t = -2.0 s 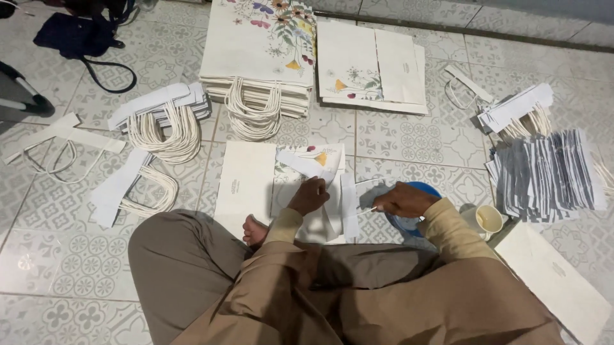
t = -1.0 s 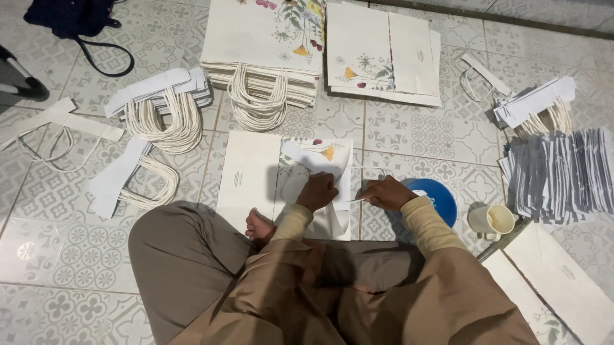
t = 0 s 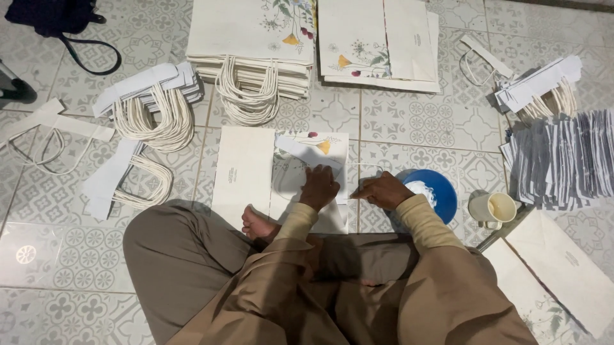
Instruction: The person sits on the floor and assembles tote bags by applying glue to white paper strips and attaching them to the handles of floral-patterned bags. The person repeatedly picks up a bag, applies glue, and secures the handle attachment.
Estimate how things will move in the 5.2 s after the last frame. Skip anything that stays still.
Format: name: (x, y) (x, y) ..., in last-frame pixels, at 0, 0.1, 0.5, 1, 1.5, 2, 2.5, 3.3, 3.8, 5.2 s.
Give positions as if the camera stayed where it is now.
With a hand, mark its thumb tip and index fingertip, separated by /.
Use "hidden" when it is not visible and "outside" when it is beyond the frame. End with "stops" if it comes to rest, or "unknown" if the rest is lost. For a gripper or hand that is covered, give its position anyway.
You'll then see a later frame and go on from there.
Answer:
floral paper bag: (281, 180) (281, 180) (279, 179) (279, 179) (279, 179) (279, 179) (279, 179) (279, 179) (279, 179) (266, 163)
cord handle with white paper strip: (303, 160) (303, 160) (303, 160) (303, 160) (303, 160) (303, 160) (303, 160) (303, 160) (303, 160) (184, 213)
left hand: (333, 183)/(330, 182) (332, 183)/(330, 181) (334, 184)/(331, 180) (336, 185)/(332, 176) (339, 186)/(336, 169) (344, 190)/(339, 170) (345, 186)/(342, 164) (349, 184)/(343, 162) (351, 182)/(342, 161) (179, 189)/(173, 183)
right hand: (368, 196)/(352, 199) (366, 196)/(352, 198) (366, 195)/(350, 198) (366, 194)/(350, 197) (364, 194)/(350, 197) (363, 195)/(349, 199) (361, 196)/(347, 201) (361, 201)/(351, 205) (353, 173)/(353, 169) (333, 170)/(330, 168)

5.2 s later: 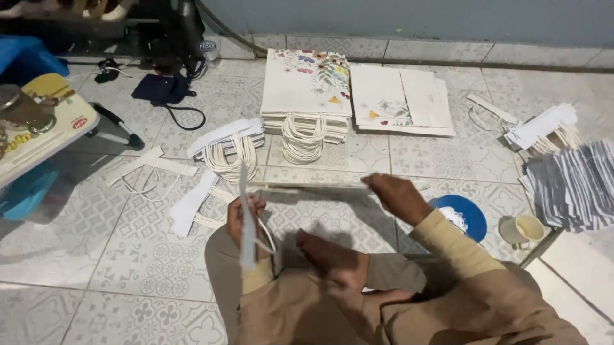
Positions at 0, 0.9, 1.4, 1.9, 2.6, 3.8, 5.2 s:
floral paper bag: (312, 189) (309, 210) (307, 203) stops
cord handle with white paper strip: (251, 218) (342, 222) (369, 221) (375, 214) (381, 214) (382, 210) (381, 217)
small blue-tipped glue brush: hidden (464, 235) (464, 235) (462, 226) (474, 208) (406, 204) (418, 200)
left hand: (250, 199)/(245, 194) (356, 243)/(362, 242) (370, 237)/(375, 227) (373, 228)/(377, 221) (371, 222)/(376, 212) (369, 224)/(377, 210) (369, 227)/(378, 215)
right hand: (370, 184)/(368, 183) (394, 213)/(382, 201) (406, 241)/(406, 235) (466, 228)/(462, 229) (489, 218)/(482, 214) (426, 219)/(416, 207) (436, 216)/(428, 204)

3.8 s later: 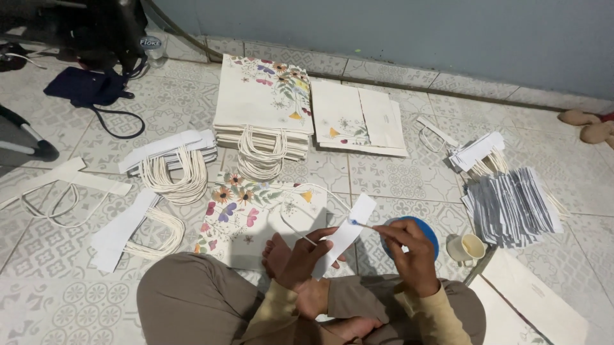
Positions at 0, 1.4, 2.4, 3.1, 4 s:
small blue-tipped glue brush: (370, 227) (383, 224) (372, 246) (371, 246) (396, 221)
right hand: (386, 240)/(377, 229) (396, 238)/(389, 226) (390, 258)/(381, 248) (387, 258)/(376, 248) (410, 238)/(408, 226)

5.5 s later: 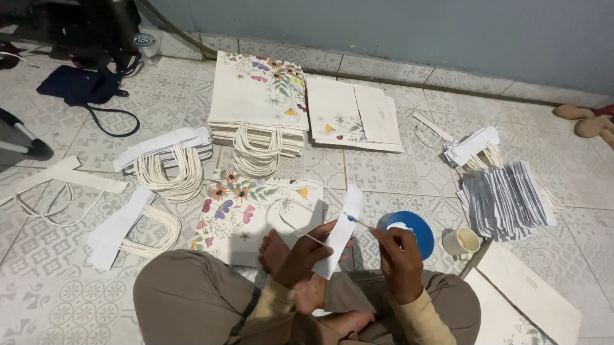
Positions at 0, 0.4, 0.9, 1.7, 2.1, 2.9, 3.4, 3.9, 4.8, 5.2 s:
small blue-tipped glue brush: (366, 225) (354, 246) (350, 248) (354, 243) (352, 238) (404, 240) (420, 227) (366, 238) (360, 234) (340, 248)
left hand: (333, 254)/(341, 223) (330, 254)/(338, 224) (327, 251)/(337, 225) (327, 254)/(336, 226) (331, 252)/(337, 225) (318, 242)/(326, 227) (320, 235)/(332, 226) (320, 281)/(330, 245) (310, 279)/(321, 235) (314, 270)/(316, 236)
right hand: (380, 244)/(374, 229) (372, 260)/(360, 247) (367, 268)/(355, 252) (375, 254)/(364, 244) (371, 256)/(358, 241) (410, 241)/(404, 242) (433, 233)/(428, 227) (381, 240)/(373, 235) (375, 245)/(369, 235) (357, 260)/(347, 248)

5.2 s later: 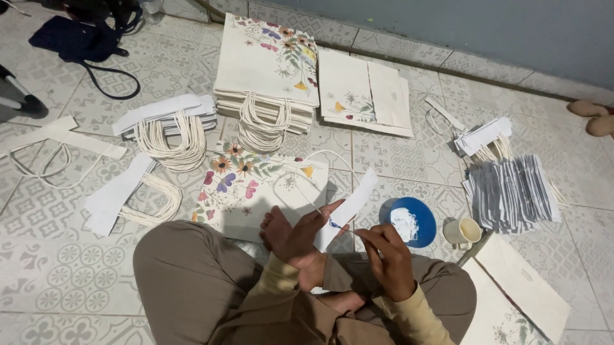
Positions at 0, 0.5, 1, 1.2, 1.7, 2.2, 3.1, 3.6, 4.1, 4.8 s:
cord handle with white paper strip: (343, 208) (341, 210) (341, 211) (341, 208) (340, 209) (342, 206) (337, 203) (339, 202) (341, 205) (338, 219)
small blue-tipped glue brush: (349, 230) (358, 220) (377, 206) (354, 229) (367, 219) (353, 229) (339, 241) (334, 245) (332, 241) hidden
left hand: (324, 251)/(329, 217) (317, 256)/(328, 217) (321, 215)/(345, 206) (320, 215)/(339, 206) (322, 213)/(341, 207) (323, 211)/(342, 201) (320, 209)/(339, 197) (322, 213)/(339, 197) (321, 209)/(340, 197) (319, 223)/(330, 217)
right hand: (366, 243)/(357, 231) (372, 234)/(365, 221) (388, 218)/(384, 209) (368, 239)/(363, 229) (379, 230)/(376, 222) (370, 243)/(363, 232) (356, 253)/(348, 242) (353, 255)/(342, 245) (350, 261)/(338, 245) (407, 207)/(408, 192)

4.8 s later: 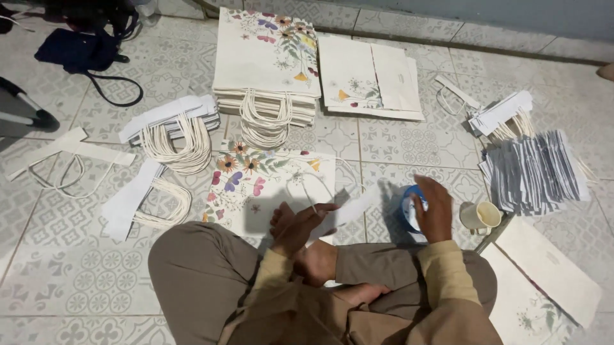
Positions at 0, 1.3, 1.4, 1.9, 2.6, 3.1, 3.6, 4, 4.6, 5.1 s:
cord handle with white paper strip: (342, 210) (423, 158) (419, 163) (403, 166) (341, 195) (333, 192) stops
left hand: (322, 215)/(334, 208) (344, 223)/(342, 213) (335, 225)/(335, 210) (322, 212)/(320, 191) (308, 208)/(309, 190) (311, 203)/(314, 189) (314, 205)/(317, 191) (316, 208)/(319, 193) (317, 212)/(320, 196) (318, 214)/(321, 197)
right hand: (415, 193)/(415, 178) (422, 166)/(424, 161) (426, 163)/(424, 164) (425, 165)/(422, 161) (353, 182)/(352, 180) (347, 173)/(344, 174) (341, 182)/(333, 180) (342, 184)/(335, 180) (343, 187)/(337, 183) (343, 189)/(337, 183)

